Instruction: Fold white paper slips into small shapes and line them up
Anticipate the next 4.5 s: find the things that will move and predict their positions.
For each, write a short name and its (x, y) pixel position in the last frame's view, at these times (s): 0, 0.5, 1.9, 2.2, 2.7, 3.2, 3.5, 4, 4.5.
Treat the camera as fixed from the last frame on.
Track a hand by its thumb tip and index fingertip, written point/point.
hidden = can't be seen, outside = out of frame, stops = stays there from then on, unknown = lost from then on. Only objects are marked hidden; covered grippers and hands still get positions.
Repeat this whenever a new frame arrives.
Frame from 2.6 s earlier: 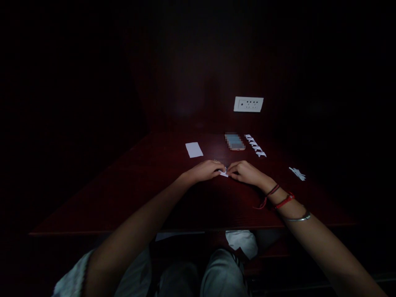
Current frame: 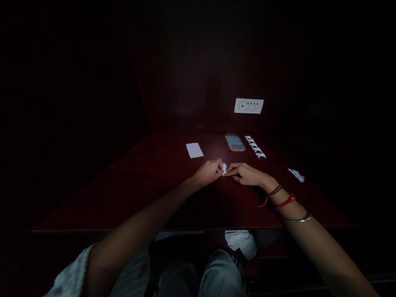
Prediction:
left hand: (222, 171)/(222, 169) (222, 171)/(223, 166) (222, 174)/(228, 161) (223, 175)/(229, 163) (216, 177)/(226, 177) (211, 177)/(224, 176) (210, 180)/(227, 178) (211, 179)/(227, 178) (213, 178)/(227, 178)

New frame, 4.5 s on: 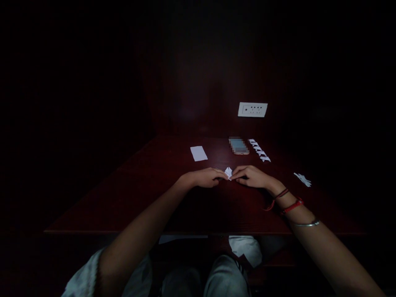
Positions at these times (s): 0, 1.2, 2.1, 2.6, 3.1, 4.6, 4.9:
right hand: (239, 180)/(230, 179) (236, 178)/(230, 176) (237, 178)/(230, 178) (237, 179)/(230, 177) (234, 175)/(231, 171) (235, 174)/(233, 175) (236, 175)/(234, 177)

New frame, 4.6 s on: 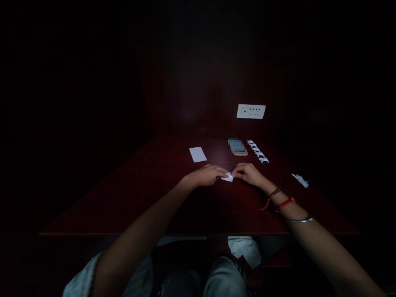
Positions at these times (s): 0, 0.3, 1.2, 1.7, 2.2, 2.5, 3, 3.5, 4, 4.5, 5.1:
left hand: (215, 177)/(230, 178) (216, 179)/(231, 178) (217, 180)/(233, 179) (218, 180)/(233, 179) (219, 179)/(233, 179) (219, 179)/(232, 179) (223, 180)/(234, 179) stops
right hand: (234, 175)/(232, 177) (235, 176)/(233, 178) (236, 178)/(232, 179) (240, 178)/(233, 179) (242, 180)/(234, 181) (244, 180)/(236, 180) (242, 181)/(235, 183) (240, 176)/(233, 172) (238, 176)/(234, 174) stops

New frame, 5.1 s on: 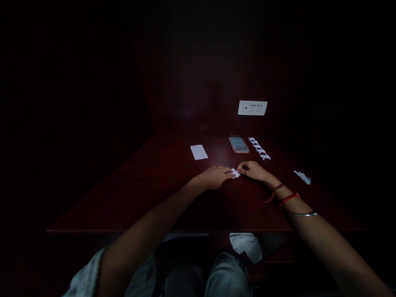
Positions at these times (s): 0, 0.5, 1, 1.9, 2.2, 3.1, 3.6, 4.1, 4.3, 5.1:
left hand: (226, 179)/(237, 177) (226, 179)/(238, 177) (228, 179)/(239, 176) (221, 175)/(235, 177) (221, 176)/(233, 177) (218, 175)/(231, 175) (220, 174)/(231, 173) (219, 174)/(228, 176) (222, 174)/(231, 174) (217, 177)/(233, 175)

